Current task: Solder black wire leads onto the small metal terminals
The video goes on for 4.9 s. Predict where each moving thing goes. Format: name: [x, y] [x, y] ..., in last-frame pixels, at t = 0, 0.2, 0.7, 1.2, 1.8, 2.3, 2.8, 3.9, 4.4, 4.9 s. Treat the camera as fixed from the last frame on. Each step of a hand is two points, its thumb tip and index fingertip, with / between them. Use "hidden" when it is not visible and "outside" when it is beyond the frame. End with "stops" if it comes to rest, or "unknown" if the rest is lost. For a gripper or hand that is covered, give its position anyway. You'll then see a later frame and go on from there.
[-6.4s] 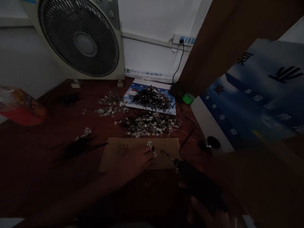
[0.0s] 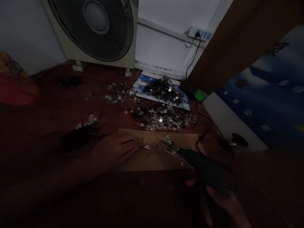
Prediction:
black soldering gun: hidden [209, 169] [231, 164] [230, 164] [229, 163] [229, 164] [232, 164] [228, 163] stops
left hand: [137, 146]/[138, 147] [137, 145]/[138, 146] [147, 130]/[147, 128] [167, 147]/[168, 148] [162, 146]/[164, 146] [156, 149]/[158, 149] [156, 141]/[153, 144] [153, 142]/[152, 144] [153, 142]/[152, 142] [109, 141]/[111, 134]

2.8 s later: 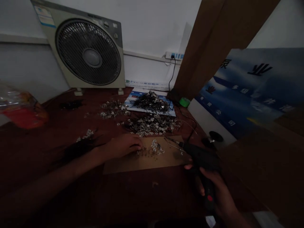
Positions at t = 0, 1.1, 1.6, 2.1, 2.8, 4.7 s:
black wire lead: hidden hidden hidden [104, 145] [122, 147] [131, 152]
left hand: [142, 146]/[141, 149] [141, 147]/[141, 149] [141, 147]/[141, 148] [103, 149]/[106, 144] [116, 146]/[119, 147] [128, 149]/[129, 152]

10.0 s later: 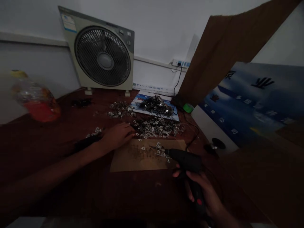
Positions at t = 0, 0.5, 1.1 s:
left hand: [133, 134]/[133, 135] [98, 140]/[99, 142] [109, 132]/[109, 137]

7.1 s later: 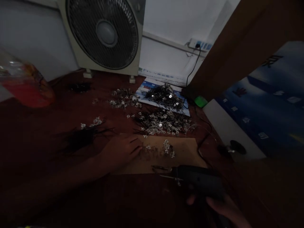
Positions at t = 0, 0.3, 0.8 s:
black soldering gun: hidden [209, 185] [217, 183]
small metal terminal: [148, 147] [147, 137] hidden
black wire lead: [143, 147] [141, 136] hidden
left hand: [140, 144]/[139, 146] [140, 136]/[139, 137] [154, 135]/[153, 134]

